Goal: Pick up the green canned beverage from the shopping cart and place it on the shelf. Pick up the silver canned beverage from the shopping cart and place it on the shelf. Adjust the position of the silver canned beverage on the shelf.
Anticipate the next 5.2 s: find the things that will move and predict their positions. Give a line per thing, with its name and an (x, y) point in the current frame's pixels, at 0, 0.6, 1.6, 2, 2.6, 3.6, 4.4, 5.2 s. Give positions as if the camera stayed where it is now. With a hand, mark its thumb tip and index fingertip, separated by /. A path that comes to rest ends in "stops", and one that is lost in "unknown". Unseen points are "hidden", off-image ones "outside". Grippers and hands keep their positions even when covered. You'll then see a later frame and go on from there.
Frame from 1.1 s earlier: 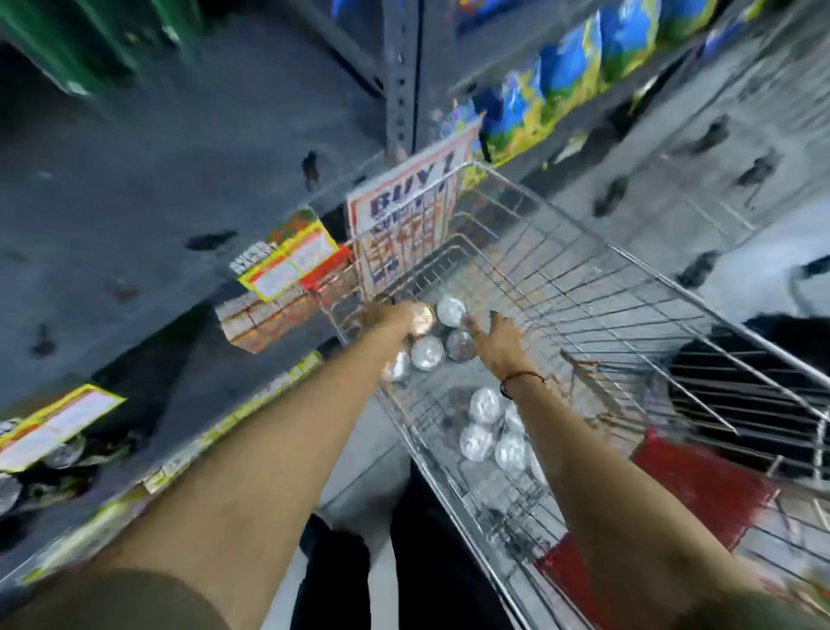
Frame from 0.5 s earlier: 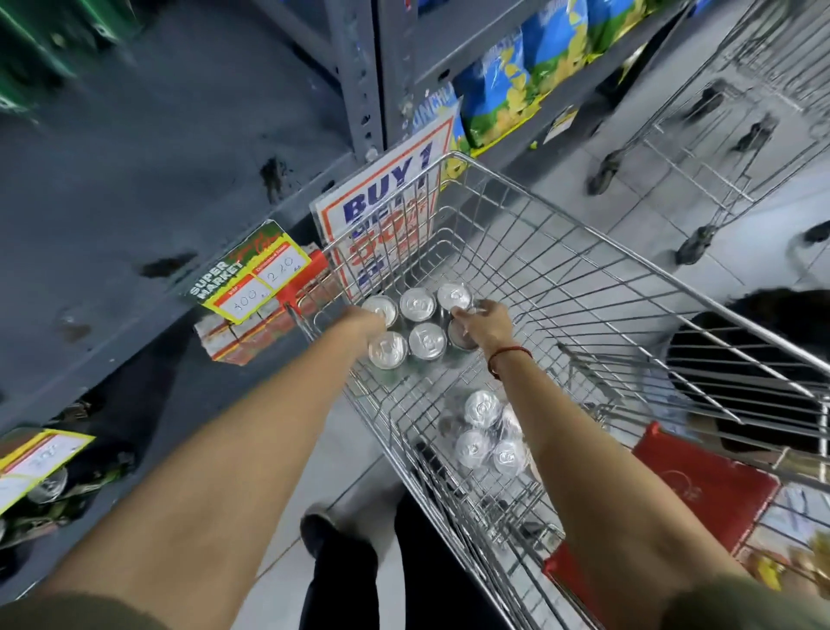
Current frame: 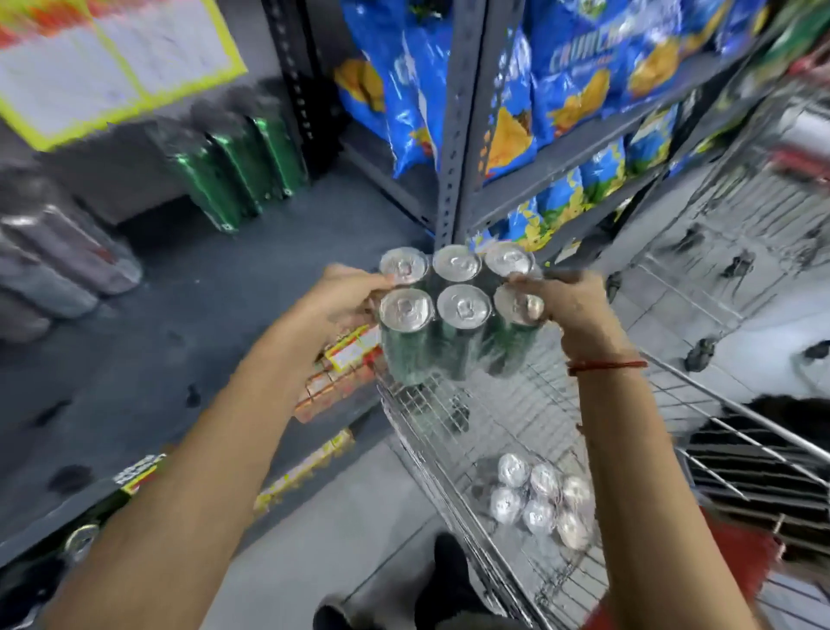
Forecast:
six-pack of green cans: (460, 312) (287, 227) stops
six-pack of silver cans: (541, 504) (541, 504) (541, 504) (543, 490) (550, 477) (150, 377) outside (56, 363)
left hand: (401, 281)/(388, 287) (237, 214)/(222, 224) (476, 358)/(458, 321) (523, 471)/(501, 450) (501, 458)/(500, 462) (14, 328)/outside outside (87, 461)/outside
right hand: (509, 281)/(519, 288) (319, 174)/(337, 177) (513, 353)/(519, 349) (561, 485)/(579, 513) (576, 477)/(592, 498) (248, 295)/(270, 298) (59, 296)/(81, 297) (160, 422)/(163, 345)

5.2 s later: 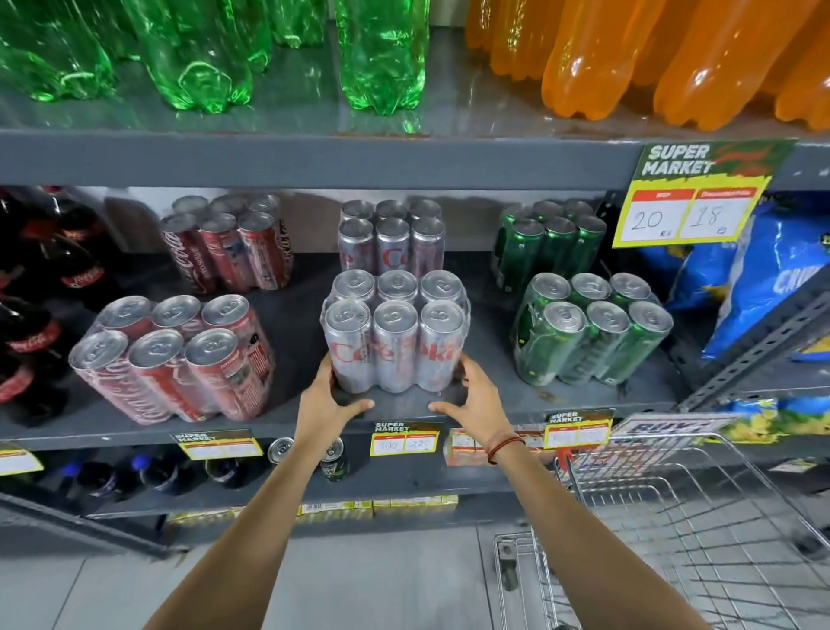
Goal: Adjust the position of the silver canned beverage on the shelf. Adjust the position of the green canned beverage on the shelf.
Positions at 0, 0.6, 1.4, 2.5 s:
six-pack of silver cans: (396, 331) (404, 344) (403, 347) (383, 346)
left hand: (376, 404)/(339, 351) (378, 412)/(346, 362) (379, 414)/(348, 368) (550, 395)/(515, 349)
right hand: (427, 407)/(451, 354) (432, 409)/(457, 370) (434, 409)/(459, 385) (594, 386)/(627, 347)

